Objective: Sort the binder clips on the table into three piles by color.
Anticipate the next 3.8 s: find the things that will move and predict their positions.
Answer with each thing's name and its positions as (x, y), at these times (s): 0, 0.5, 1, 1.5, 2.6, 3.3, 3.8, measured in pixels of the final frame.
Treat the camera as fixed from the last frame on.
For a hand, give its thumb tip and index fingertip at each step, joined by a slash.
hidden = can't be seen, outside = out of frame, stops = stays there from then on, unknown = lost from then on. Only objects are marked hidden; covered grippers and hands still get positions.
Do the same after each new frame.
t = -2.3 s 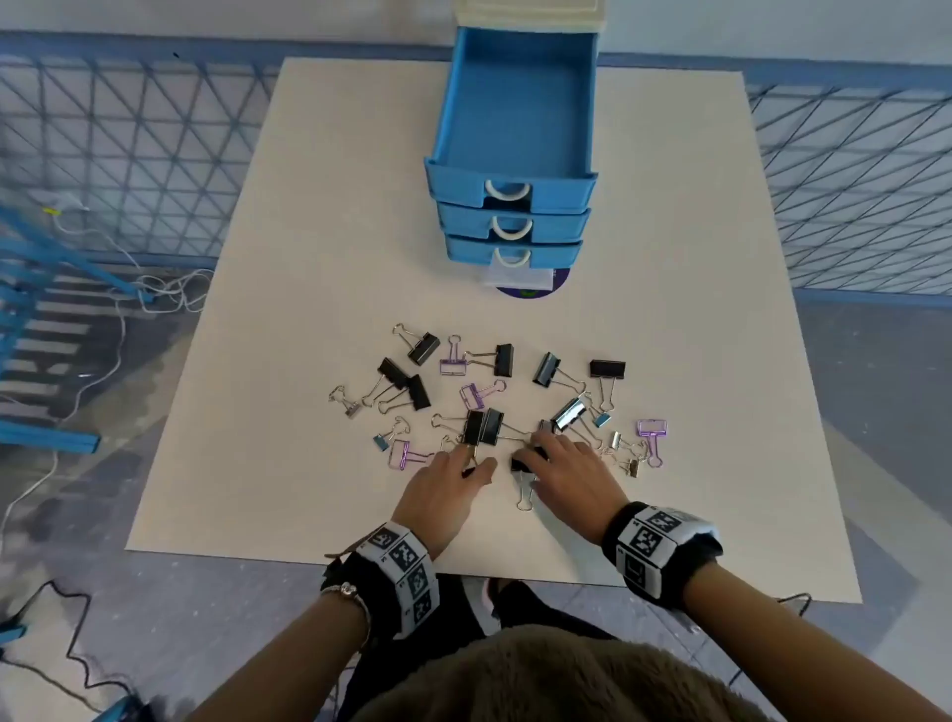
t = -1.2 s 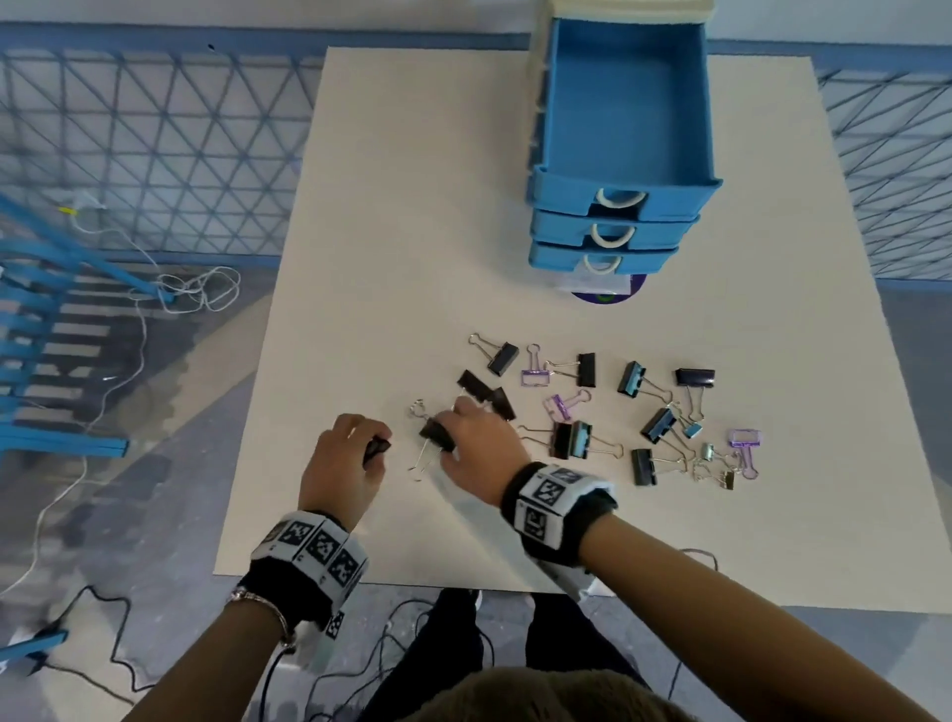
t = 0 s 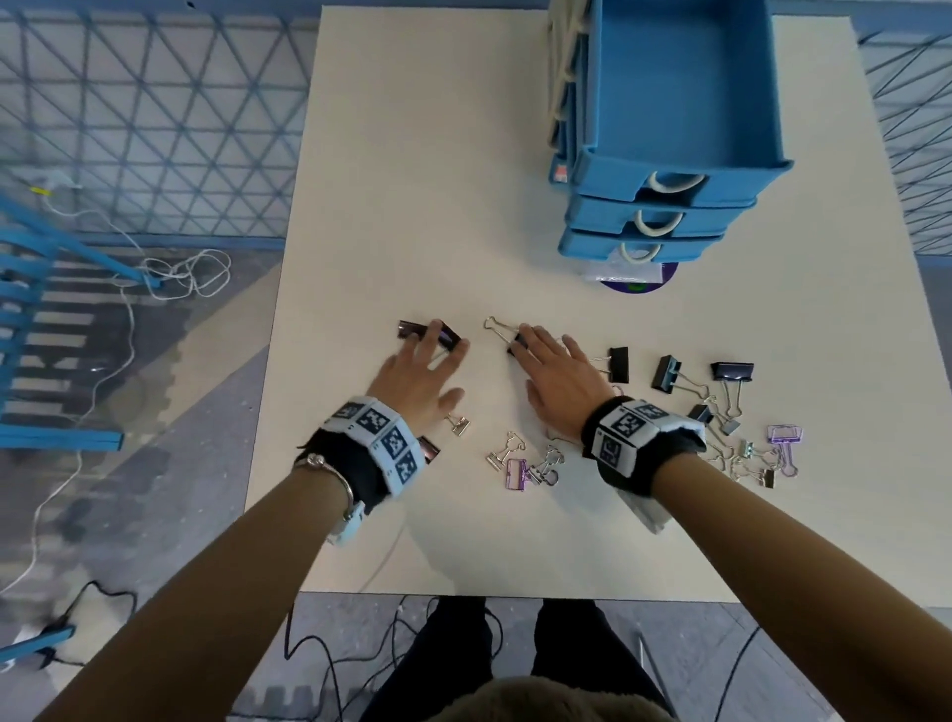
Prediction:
black binder clip: (518, 342) (424, 351) stops
black binder clip: (412, 329) (335, 376) stops
black binder clip: (446, 336) (376, 374) stops
purple binder clip: (518, 473) (518, 473) (518, 473) (518, 473) (555, 457) (540, 394) (540, 394)
small silver binder clip: (541, 470) (541, 473) (541, 475) hidden (644, 515) (649, 519) (652, 523)
left hand: (460, 386)/(464, 337) (382, 428)/(390, 382) (461, 507)/(480, 445) (494, 492)/(515, 445) (549, 469)/(550, 448) (557, 471)/(577, 432) (579, 516)/(603, 470)
right hand: (529, 379)/(513, 335) (439, 398)/(416, 348) (575, 519)/(546, 477) (598, 548)/(574, 483) (652, 542)/(625, 507) (605, 510)/(598, 462) (644, 479)/(637, 447)

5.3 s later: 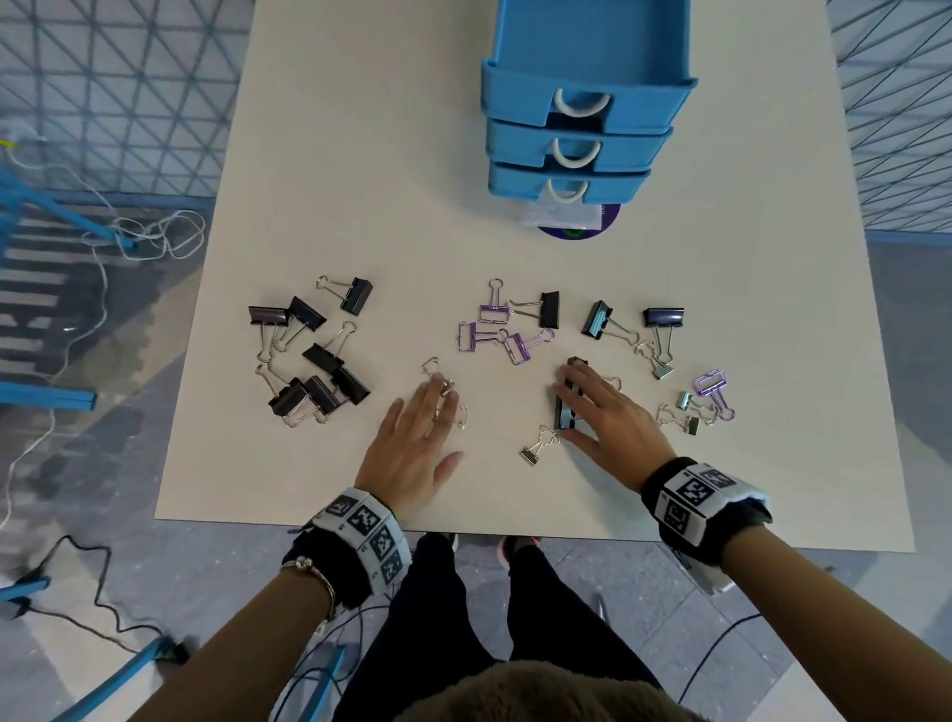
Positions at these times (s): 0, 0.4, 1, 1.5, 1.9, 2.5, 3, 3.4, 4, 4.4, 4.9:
black binder clip: (549, 310) (549, 310) (549, 310) (549, 310) (549, 310) (549, 310) (549, 310) (549, 299) (466, 284) (391, 380) (390, 374)
black binder clip: (597, 320) (597, 320) (597, 320) (597, 320) (597, 320) (597, 320) (597, 320) (596, 325) (495, 343) (417, 410) (419, 408)
black binder clip: (574, 372) (583, 377) (531, 342) (539, 338) (540, 337) (425, 344) (404, 341) stops
black binder clip: (565, 412) (572, 412) (529, 381) (533, 377) (533, 375) (341, 366) (354, 351) (365, 340) stops
purple binder clip: (519, 347) (519, 347) (505, 331) (531, 338) stops
small silver binder clip: (440, 378) (528, 402) (525, 413) stops
small silver binder clip: (458, 417) (481, 427) (515, 442) stops
left hand: (460, 452)/(449, 400) (538, 481)/(530, 422) (468, 405)/(481, 373) (511, 402)/(521, 365) (530, 383)/(540, 352) (352, 373)/(339, 353) (406, 341)/(403, 314) (530, 308)/(557, 268) (475, 292)/(475, 260) (389, 404)/(400, 371) (488, 370)/(495, 308)
right hand: (566, 443)/(558, 396) (572, 446)/(565, 400) (529, 398)/(517, 360) (542, 397)/(532, 347) (550, 362)/(534, 345) (429, 366)/(424, 353) (495, 345)/(477, 315) (592, 342)/(592, 311) (495, 362)/(492, 333) (431, 416)/(421, 398) (500, 386)/(502, 324)

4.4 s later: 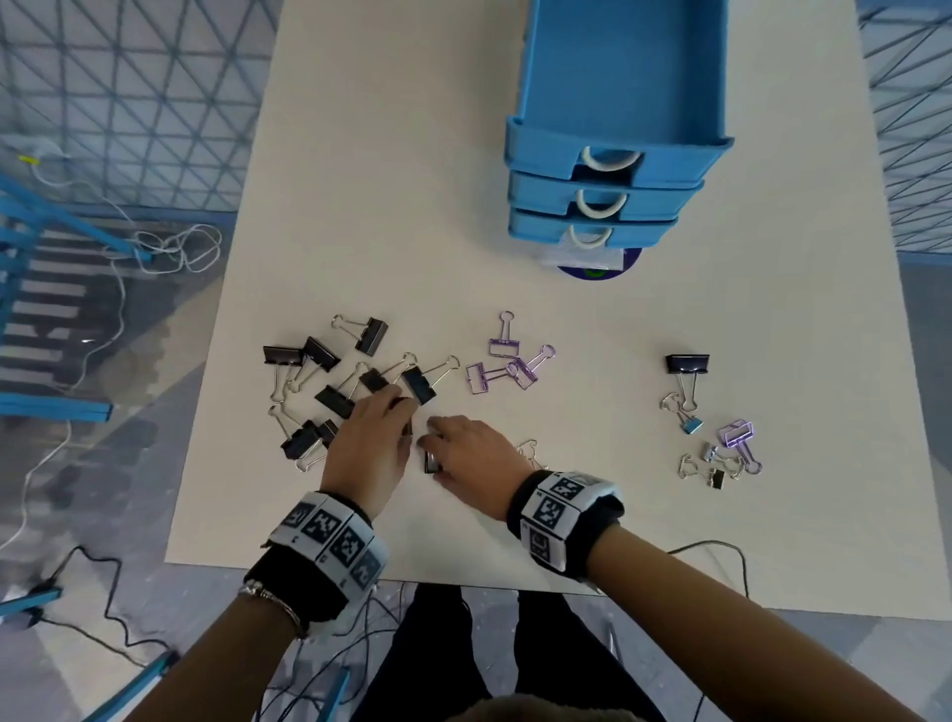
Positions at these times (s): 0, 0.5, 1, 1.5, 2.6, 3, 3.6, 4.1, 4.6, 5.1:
black binder clip: (686, 363) (686, 363) (686, 363) (686, 363) (654, 337) (641, 326) (370, 397) hidden hidden hidden
purple binder clip: (738, 438) (738, 438) (738, 438) (757, 437) (712, 334) (686, 339) (592, 361) (590, 376) stops
small silver binder clip: (542, 462) (542, 462) (542, 462) (542, 462) (542, 462) (542, 462) (542, 462) (542, 462) (561, 459) (601, 447)
small silver binder clip: (689, 421) (689, 421) (689, 421) (689, 421) (689, 421) (689, 421) (689, 421) (689, 421) (689, 421) (640, 440)
left hand: (402, 450)/(414, 416) (505, 417)/(513, 353) (571, 426)/(580, 363) (642, 453)/(660, 415) (639, 433)/(669, 411) (639, 349)/(638, 337) (390, 401)/(375, 391) (411, 429)/(393, 406) (584, 567)/(572, 483) (633, 542)/(613, 474)
right hand: (445, 465)/(435, 444) (517, 432)/(520, 369) (589, 434)/(595, 375) (732, 434)/(741, 423) (742, 346)/(703, 330) (716, 364)/(677, 341) (601, 388)/(588, 354) (650, 438)/(663, 378) (678, 517)/(695, 435) (637, 539)/(638, 463)

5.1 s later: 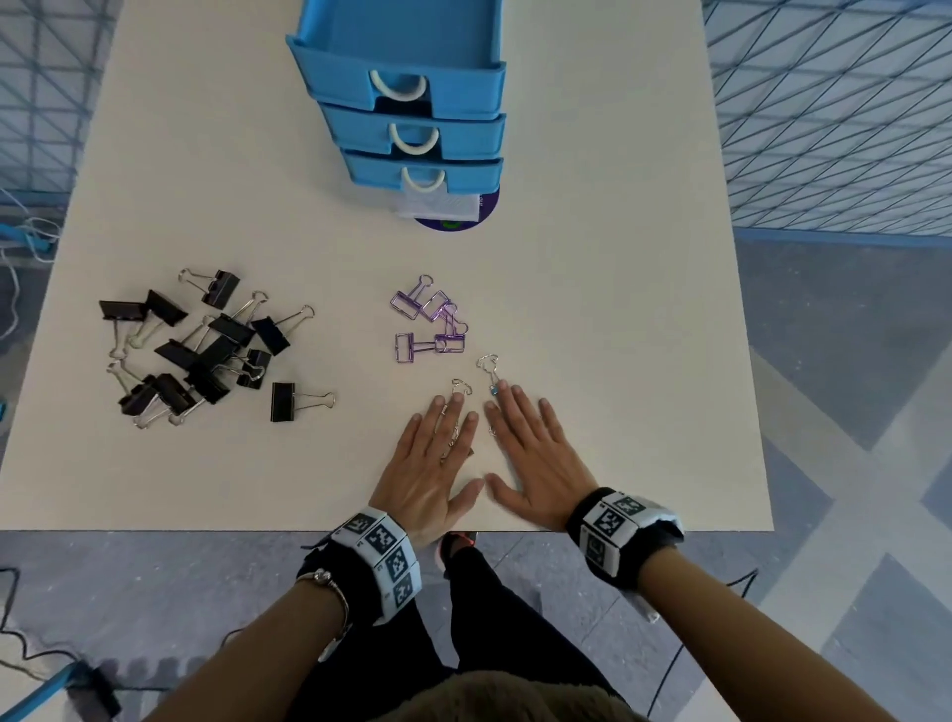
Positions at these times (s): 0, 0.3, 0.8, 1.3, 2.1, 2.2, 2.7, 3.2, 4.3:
black binder clip: (122, 310) (122, 310) (122, 310) (122, 310) (122, 310) (122, 310) (122, 310) (154, 306) (160, 308)
black binder clip: (165, 308) (165, 308) (165, 308) (165, 308) (165, 308) (165, 308) (165, 308) (189, 308) (202, 310)
black binder clip: (271, 335) (271, 335) (271, 335) (271, 335) (271, 335) (271, 335) (271, 335) (262, 316) hidden
black binder clip: (207, 383) (207, 383) (207, 383) (207, 383) (207, 383) (207, 383) (207, 383) (222, 359) hidden
black binder clip: (173, 393) (173, 393) (173, 393) (173, 393) (173, 393) (173, 393) (173, 393) (223, 389) hidden
purple binder clip: (408, 302) (408, 302) (408, 302) (413, 296) (406, 326) stops
small silver binder clip: (460, 392) hidden hidden hidden hidden hidden (543, 391) stops
small silver binder clip: (492, 381) (507, 385) (545, 381) (568, 379) stops
left hand: (482, 477)/(468, 416) (503, 475)/(497, 411) (536, 469)/(533, 405) (451, 378)/(443, 324) (436, 371)/(416, 314) (377, 353)/(354, 300) (134, 367)/(112, 316) (167, 359)/(166, 306) (278, 340)/(273, 287)
right hand: (482, 473)/(490, 404) (498, 466)/(512, 405) (529, 458)/(544, 397) (460, 457)/(470, 395) (432, 451)/(450, 376) (378, 434)/(398, 359) (261, 402)/(294, 352) (240, 376)/(283, 340) (404, 350)/(418, 330)

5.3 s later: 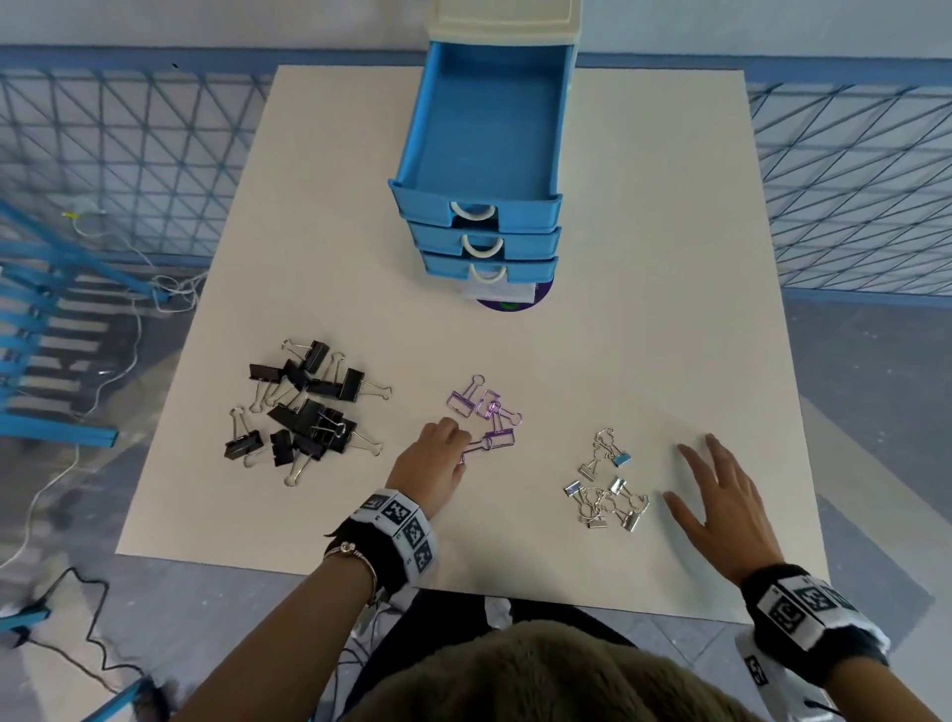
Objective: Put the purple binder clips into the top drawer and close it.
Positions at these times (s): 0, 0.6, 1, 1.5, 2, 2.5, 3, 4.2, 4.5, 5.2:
purple binder clip: (464, 399) (464, 399) (464, 399) (464, 399) (464, 399) (464, 399) (464, 399) (486, 171) (490, 150) (490, 150)
purple binder clip: (500, 435) (500, 435) (500, 435) (500, 435) (507, 421) (504, 150) (517, 148) stops
purple binder clip: (466, 447) (455, 176) (462, 175) stops
purple binder clip: (491, 406) (491, 406) (491, 406) (494, 414) (495, 402) (494, 140) (536, 140) stops
left hand: (458, 460)/(465, 440) (463, 184)/(455, 166) (473, 181)/(479, 157) (455, 445)/(506, 423) (490, 421)/(498, 409) (478, 151)/(477, 107) (452, 358)/(474, 338) (489, 176)/(483, 120) (424, 196)/(413, 164) (423, 187)/(408, 176)

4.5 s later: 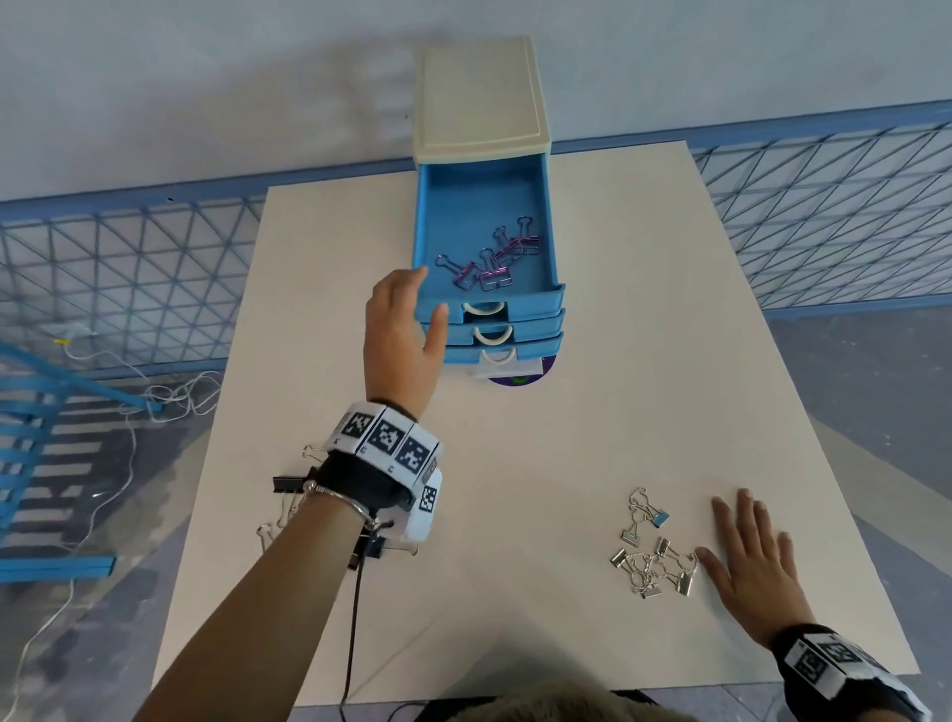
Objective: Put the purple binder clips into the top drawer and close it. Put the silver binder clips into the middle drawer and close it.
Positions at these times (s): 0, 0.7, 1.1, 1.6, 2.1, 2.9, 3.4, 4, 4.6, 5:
blue top drawer: (486, 238) (486, 238) (486, 238) (486, 238) (485, 185) (476, 179) stops
small silver binder clip: (662, 548) (662, 548) (662, 548) (662, 548) (662, 548) (662, 548) (662, 548) (661, 534) (655, 516) (650, 511)
small silver binder clip: (684, 582) (684, 582) (684, 582) (684, 582) (684, 582) (684, 582) (684, 582) (684, 563) (685, 532) (679, 511)
left hand: (440, 305)/(424, 276) (433, 292)/(417, 283) (439, 262)/(407, 254) (439, 225)/(402, 200) (439, 173)/(406, 172) (523, 317)/(531, 308) (538, 580)/(525, 535) (539, 618)/(509, 568) stops
right hand: (698, 535)/(708, 502) (694, 535)/(707, 493) (688, 534)/(702, 490) (691, 530)/(707, 486) (694, 528)/(709, 487) (691, 537)/(721, 494) (675, 592)/(682, 543) (675, 583)/(676, 561) (686, 548)/(672, 535) (687, 526)/(670, 515)

